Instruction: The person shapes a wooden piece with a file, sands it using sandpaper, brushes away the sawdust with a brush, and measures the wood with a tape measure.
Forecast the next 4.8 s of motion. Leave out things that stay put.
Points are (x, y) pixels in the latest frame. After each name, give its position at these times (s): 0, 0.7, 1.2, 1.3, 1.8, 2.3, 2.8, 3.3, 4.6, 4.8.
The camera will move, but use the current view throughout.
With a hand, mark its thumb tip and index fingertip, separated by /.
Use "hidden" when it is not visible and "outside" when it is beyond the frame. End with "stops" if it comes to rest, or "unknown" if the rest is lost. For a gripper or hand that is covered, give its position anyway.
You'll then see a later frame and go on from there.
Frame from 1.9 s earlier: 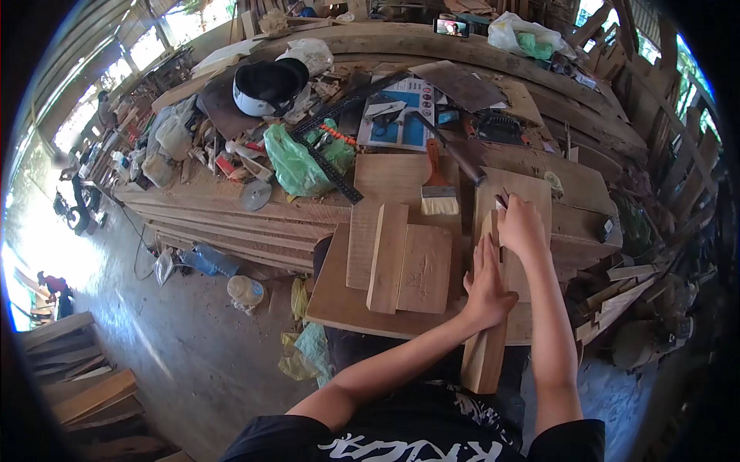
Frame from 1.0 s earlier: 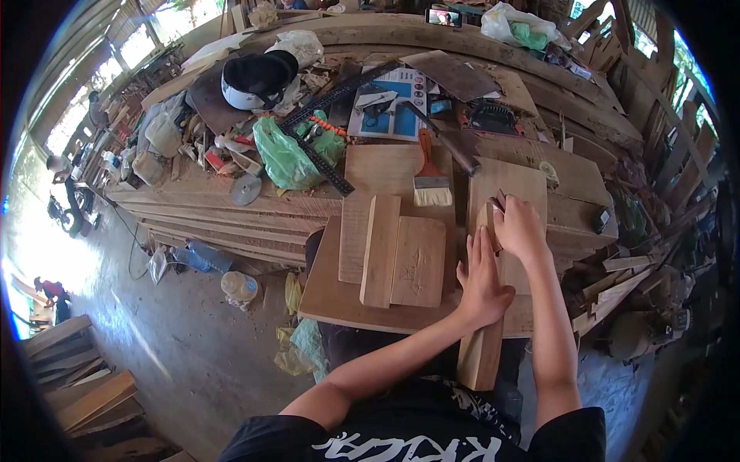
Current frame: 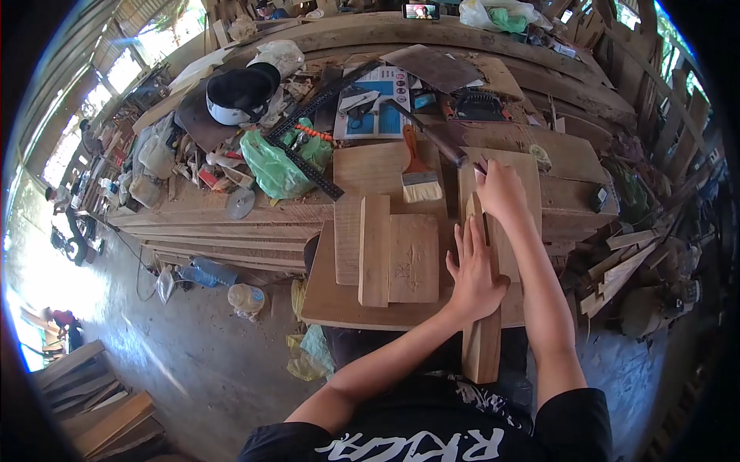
slotted wooden piece: (481, 314) (486, 289) (486, 297) stops
folded maroon sandpaper: (481, 170) (492, 196) (485, 210) (486, 210) (485, 211) (485, 210) (485, 210) (490, 206) (491, 220) (490, 222)
left hand: (496, 281)/(470, 219) (507, 275)/(469, 184) outside/(85, 67) outside/(92, 78) (269, 461)/(94, 140) (271, 452)/(136, 135) (328, 430)/(275, 71) (506, 220)/(482, 182) (498, 181)/(481, 164) (491, 190)/(493, 169)
right hand: (481, 173)/(488, 175) (481, 204)/(503, 173) (477, 224)/(498, 190) (479, 224)/(500, 191) (474, 222)/(494, 191) (475, 224)/(494, 194) (475, 224)/(497, 192) (481, 219)/(503, 192) (478, 230)/(503, 193) (477, 233)/(501, 196)

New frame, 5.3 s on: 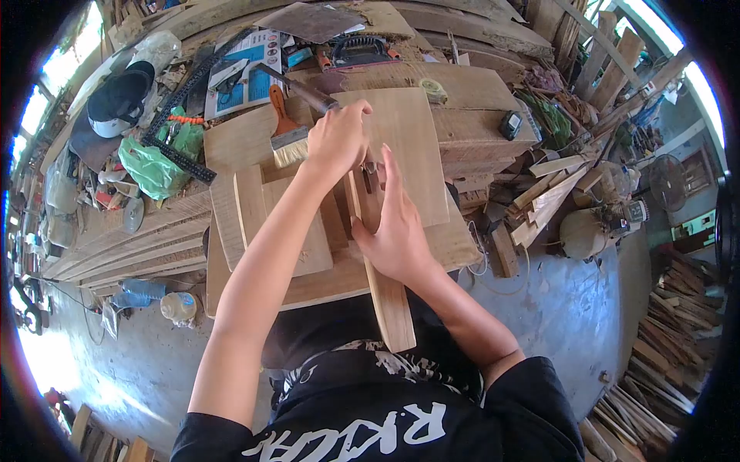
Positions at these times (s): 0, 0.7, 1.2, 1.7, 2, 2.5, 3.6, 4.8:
slotted wooden piece: (379, 256) (382, 255) (381, 257) (381, 257) (380, 255) (381, 255) (379, 257) (363, 234)
left hand: (357, 121)/(364, 114) (359, 121)/(366, 114) (357, 122)/(365, 110) (361, 126)/(368, 114) (351, 127)/(357, 113) (352, 121)/(358, 107) (356, 135)/(360, 122) (351, 127)/(351, 123)
right hand: (358, 219)/(394, 147) (360, 220)/(390, 154) (358, 219)/(390, 154) (359, 219)/(389, 154) (357, 217)/(388, 154) (360, 218)/(387, 157) (366, 212)/(400, 130) unknown

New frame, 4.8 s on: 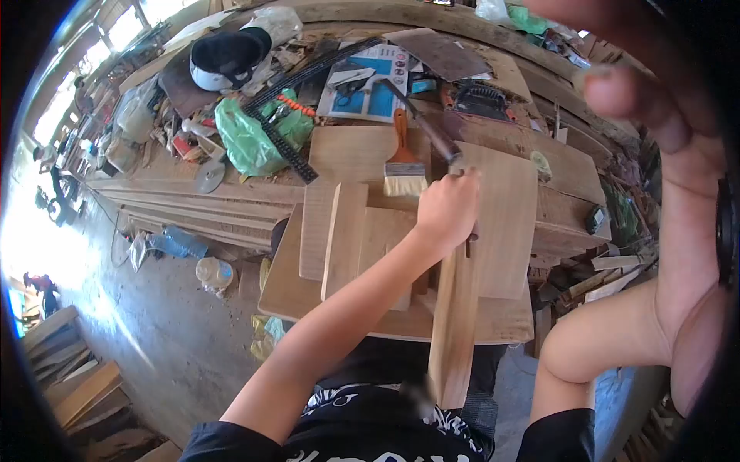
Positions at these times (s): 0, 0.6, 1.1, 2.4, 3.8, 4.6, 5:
folded maroon sandpaper: (472, 229) (469, 212) (470, 221) (466, 207) (466, 207) (471, 201) (470, 195)
left hand: (474, 186)/(473, 180) (482, 203)/(475, 178) (477, 217)/(476, 193) (232, 157)/(219, 133) (428, 335)/(416, 273) (472, 356)/(443, 278) (471, 351)/(443, 277)

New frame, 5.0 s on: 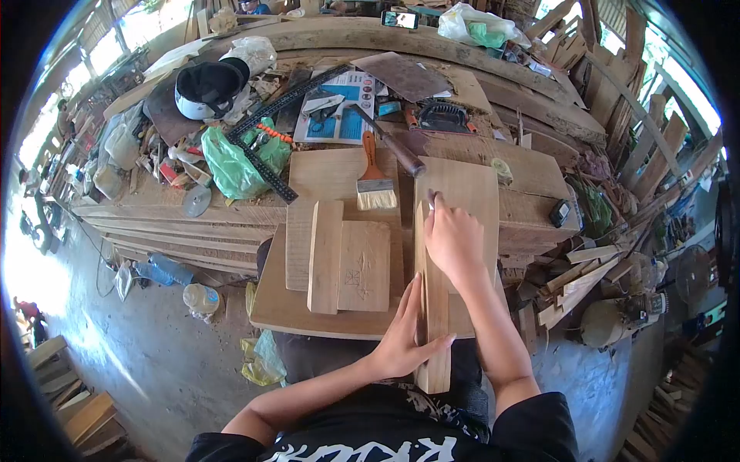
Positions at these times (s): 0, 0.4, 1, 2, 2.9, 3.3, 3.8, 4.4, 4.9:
slotted wooden piece: (434, 296) (433, 294) (435, 294) (437, 295) (439, 295) (436, 295) (425, 287) (420, 293) (400, 292)
folded maroon sandpaper: (432, 201) (429, 190) (431, 200) (437, 204) (441, 205) (446, 181) (455, 149) (463, 165) (463, 165)
left hand: (449, 339)/(415, 275) (449, 339)/(418, 276) (449, 341)/(419, 277) (450, 341)/(421, 278) (452, 344)/(421, 277) (450, 342)/(421, 278) (435, 337)/(411, 278) (442, 338)/(404, 275) (377, 326)/(348, 269)
right hand: (434, 215)/(438, 203) (432, 205)/(436, 190) (436, 213)/(438, 200) (441, 215)/(441, 203) (441, 217)/(445, 206) (446, 177)/(447, 178) (447, 141)/(463, 136) (365, 173)/(379, 156) (403, 139)/(412, 83)

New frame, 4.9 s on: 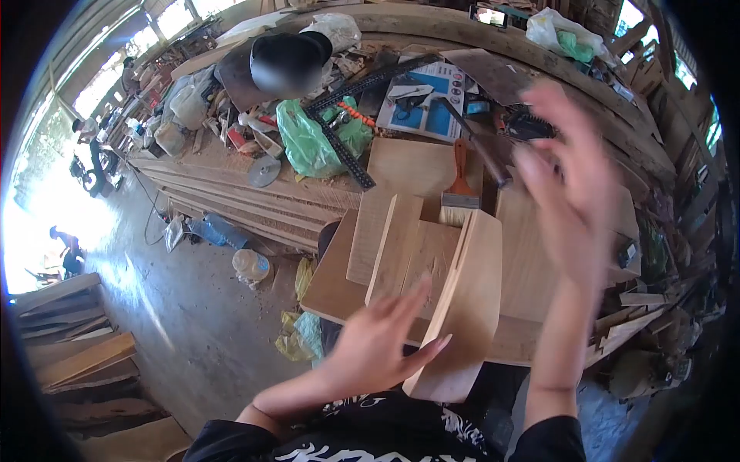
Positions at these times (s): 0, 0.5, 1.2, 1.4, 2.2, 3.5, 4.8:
right hand: (525, 157)/(537, 93) (578, 317)/(596, 209) (604, 322)/(632, 215) (615, 326)/(646, 222) (651, 361)/(690, 268) (633, 327)/(669, 209) (617, 401)/(701, 205)

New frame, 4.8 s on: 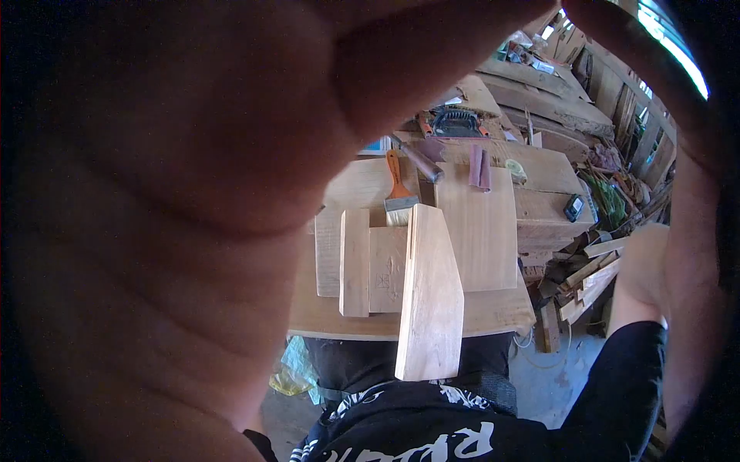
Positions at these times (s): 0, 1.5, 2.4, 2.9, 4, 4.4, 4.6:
slotted wooden piece: (431, 295) (431, 295) (431, 295) (433, 291) (466, 287) stops
folded maroon sandpaper: (480, 169) (480, 169) (480, 169) (486, 177) (474, 229) hidden hidden
left hand: (375, 388)/(301, 196) (367, 407)/(267, 201) (434, 269)/(355, 186) (438, 284)/(406, 238) (481, 305)/(479, 254) (475, 300)/(446, 251) (473, 303)/(437, 255)
right hand: (545, 282)/(551, 124) (540, 297)/(538, 139) (481, 160)/(491, 132) (488, 193)/(487, 176) (472, 250)/(474, 229) (449, 188)/(451, 173) (389, 173)/(393, 160)

